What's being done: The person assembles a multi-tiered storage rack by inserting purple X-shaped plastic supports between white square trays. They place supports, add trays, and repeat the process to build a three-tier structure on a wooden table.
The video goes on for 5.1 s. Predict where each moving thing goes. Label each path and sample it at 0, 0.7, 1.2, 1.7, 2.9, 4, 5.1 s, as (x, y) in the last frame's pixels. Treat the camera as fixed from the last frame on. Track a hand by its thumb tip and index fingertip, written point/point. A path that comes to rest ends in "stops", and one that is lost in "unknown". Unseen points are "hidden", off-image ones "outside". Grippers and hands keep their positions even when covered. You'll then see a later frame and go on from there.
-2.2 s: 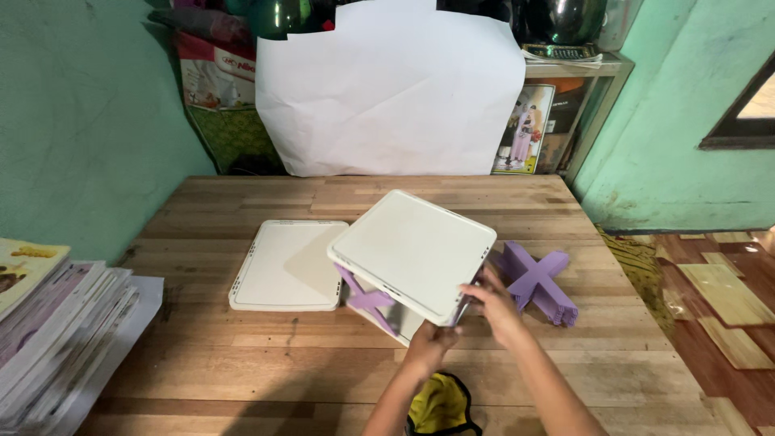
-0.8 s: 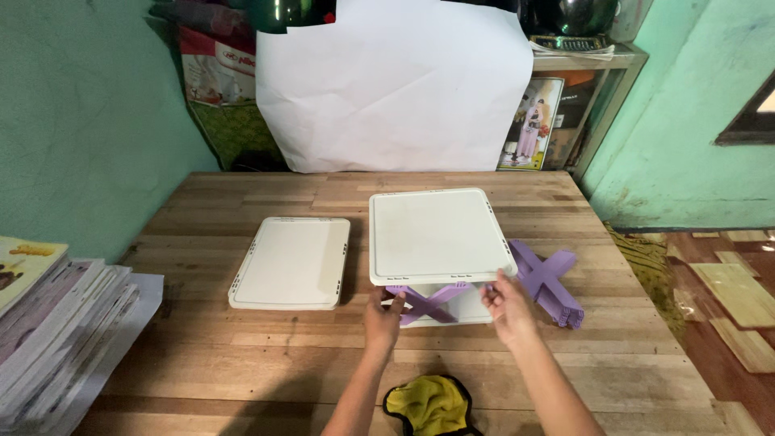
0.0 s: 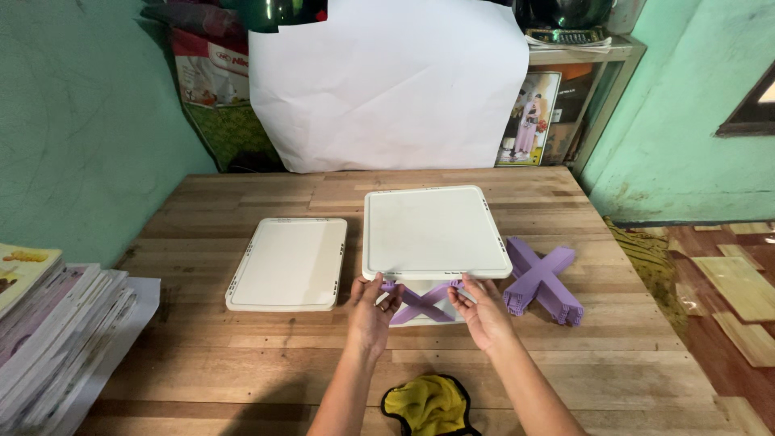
left hand: (379, 275)/(378, 280) (374, 275)/(374, 283) (372, 272)/(374, 283) (384, 275)/(379, 279) (416, 276)/(406, 281) (383, 278)/(400, 287) (409, 294)/(406, 289)
right hand: (464, 275)/(462, 273) (466, 272)/(463, 273) (464, 273)/(463, 273) (452, 268)/(451, 272) (437, 273)/(435, 276) (462, 271)/(444, 278) (561, 292)/(572, 287)

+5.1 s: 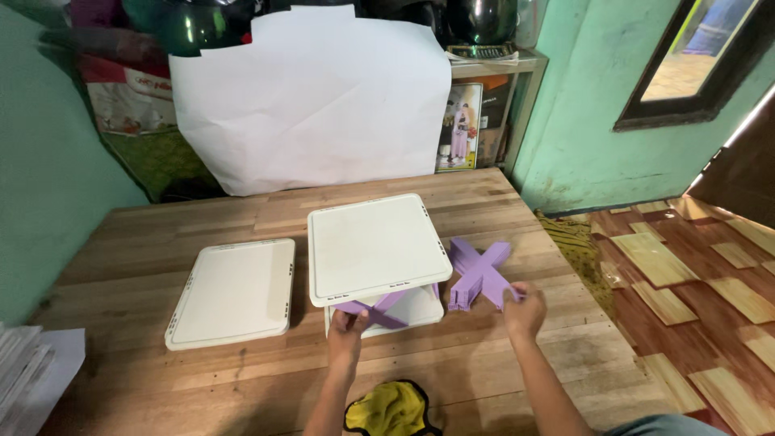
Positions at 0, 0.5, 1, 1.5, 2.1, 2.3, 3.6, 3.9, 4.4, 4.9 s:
purple X-shaped support: (483, 265) (490, 268) (511, 250) (444, 217) (373, 246) (366, 260) (375, 273) stops
left hand: (363, 309)/(360, 304) (371, 314)/(370, 313) (361, 321)/(364, 317) (338, 300)/(316, 298) (344, 296)/(342, 285) (337, 299)/(333, 288) (338, 302)/(335, 295) (335, 302)/(336, 291) (364, 316)/(337, 283) (363, 306)/(338, 283)
right hand: (505, 289)/(514, 284) (506, 297)/(521, 288) (523, 283)/(540, 277) (461, 267)/(475, 249) (406, 289)/(410, 266) (403, 290)/(404, 268) (406, 293)/(405, 280) (406, 291)/(406, 276) (386, 309)/(406, 270) (382, 307)/(402, 276)

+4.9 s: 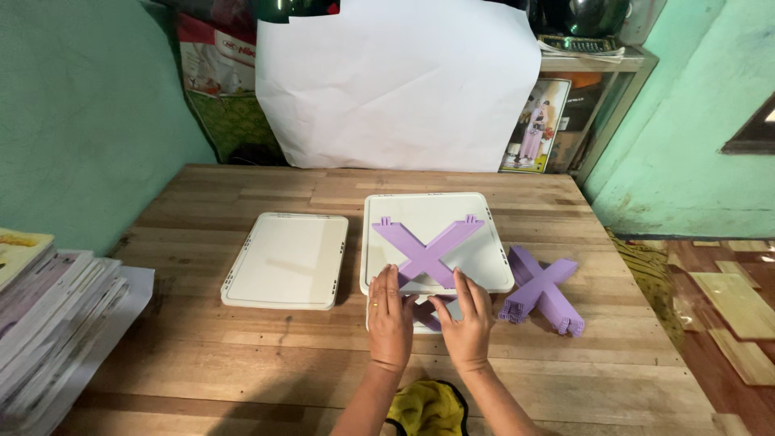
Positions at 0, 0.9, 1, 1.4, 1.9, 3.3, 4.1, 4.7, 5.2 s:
white tray rack with purple supports: (432, 254) (432, 254) (432, 254) (435, 253) (434, 253) (433, 250) (428, 253) (429, 250) (416, 251)
purple X-shaped support: (425, 258) (426, 263) (428, 260) (427, 257) (428, 259) (426, 255) (425, 258) (418, 257) (367, 244)
left hand: (413, 293)/(392, 265) (405, 295)/(387, 269) (406, 298)/(388, 269) (366, 274)/(374, 282) (382, 279)/(378, 286) (453, 268)/(418, 257) (454, 270)/(412, 254) (430, 309)/(392, 291) (438, 291)/(381, 283)
right hand: (432, 297)/(459, 268) (432, 296)/(457, 272) (432, 291)/(456, 269) (409, 273)/(418, 264) (407, 274)/(413, 268) (466, 271)/(454, 278) (461, 277)/(451, 277) (505, 274)/(500, 271) (452, 303)/(458, 298)

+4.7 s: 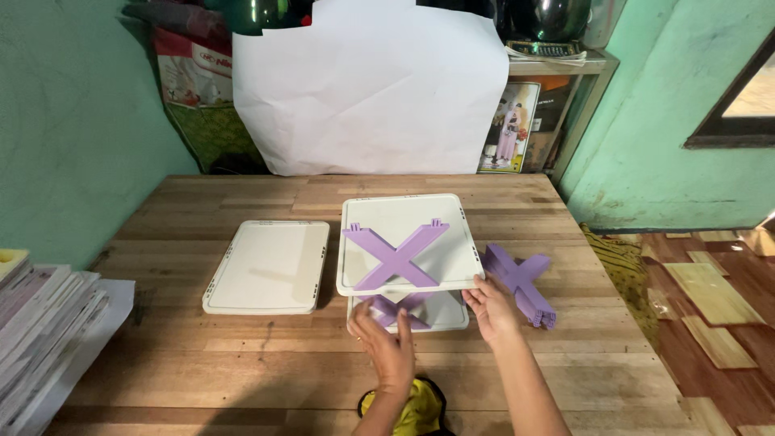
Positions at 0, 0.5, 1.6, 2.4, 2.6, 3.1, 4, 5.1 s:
purple X-shaped support: (395, 262) (343, 250) (351, 200) stops
purple X-shaped support: (518, 276) (518, 276) (522, 272) (432, 238) (419, 242) (413, 254) (415, 265) (419, 266)
left hand: (405, 311)/(369, 295) (413, 293)/(359, 288) (355, 264)/(351, 246) (381, 285)/(385, 276) (381, 289)/(383, 275) (377, 286)/(375, 274) (376, 288)/(375, 279) (362, 281)/(360, 288)
right hand: (477, 275)/(474, 272) (427, 304)/(433, 299) (537, 304)/(552, 297) (450, 286)/(466, 265) (440, 287)/(456, 265) (447, 287)/(446, 269) (449, 291)/(446, 279) (467, 281)/(455, 295)

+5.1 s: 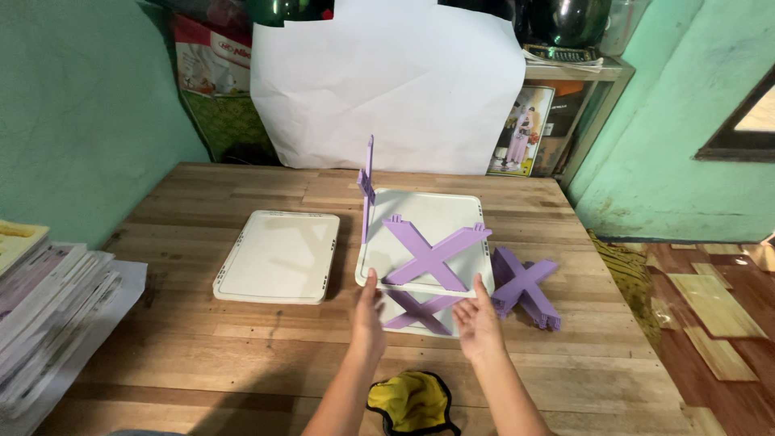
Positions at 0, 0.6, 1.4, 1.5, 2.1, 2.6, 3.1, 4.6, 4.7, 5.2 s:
left hand: (373, 272)/(368, 280) (385, 269)/(390, 266) (382, 277)/(374, 284) (404, 287)/(375, 287) (449, 265)/(413, 250) (450, 269)/(416, 254) (431, 274)/(394, 253) (389, 270)/(389, 268) (389, 271)/(390, 270) (377, 277)/(377, 278)
right hand: (477, 276)/(463, 290) (461, 275)/(446, 280) (462, 274)/(445, 280) (466, 273)/(446, 280) (458, 277)/(449, 277) (460, 279)/(456, 274) (468, 285)/(461, 291) (402, 276)/(421, 248) (402, 275)/(422, 248) (443, 270)/(467, 240)

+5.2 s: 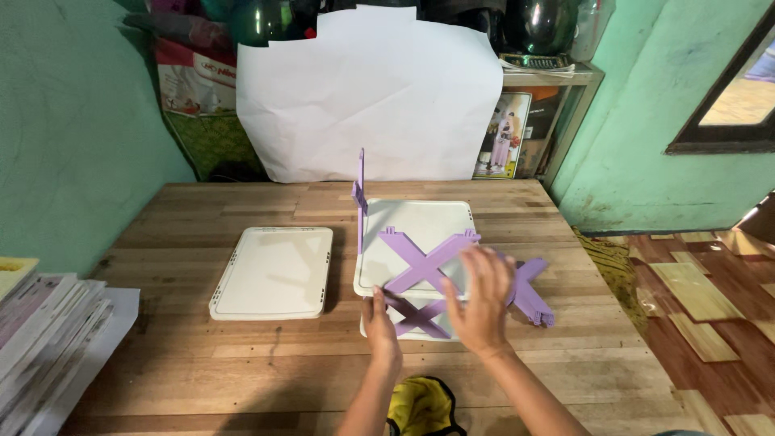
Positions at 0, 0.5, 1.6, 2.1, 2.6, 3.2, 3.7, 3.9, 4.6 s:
purple X-shaped support: (361, 201) (364, 203) (412, 172) (437, 178) stops
purple X-shaped support: (425, 266) (424, 267) (348, 220) (355, 213) stops
purple X-shaped support: (519, 281) (519, 281) (524, 279) (522, 279) (543, 255) (448, 234) (432, 250) (434, 252) (439, 257)
left hand: (378, 290)/(377, 291) (460, 305)/(429, 292) (363, 270)/(354, 255) (354, 267)/(349, 245) (354, 266)/(348, 255) (396, 276)/(396, 272) (398, 285)/(396, 274) stops
right hand: (445, 279)/(468, 249) (485, 282)/(484, 267) (532, 307)/(541, 298) (535, 313)/(549, 300) (551, 292)/(565, 284) (470, 278)/(484, 259) (462, 287)/(464, 266) (463, 287)/(464, 269) (467, 293)/(467, 274)

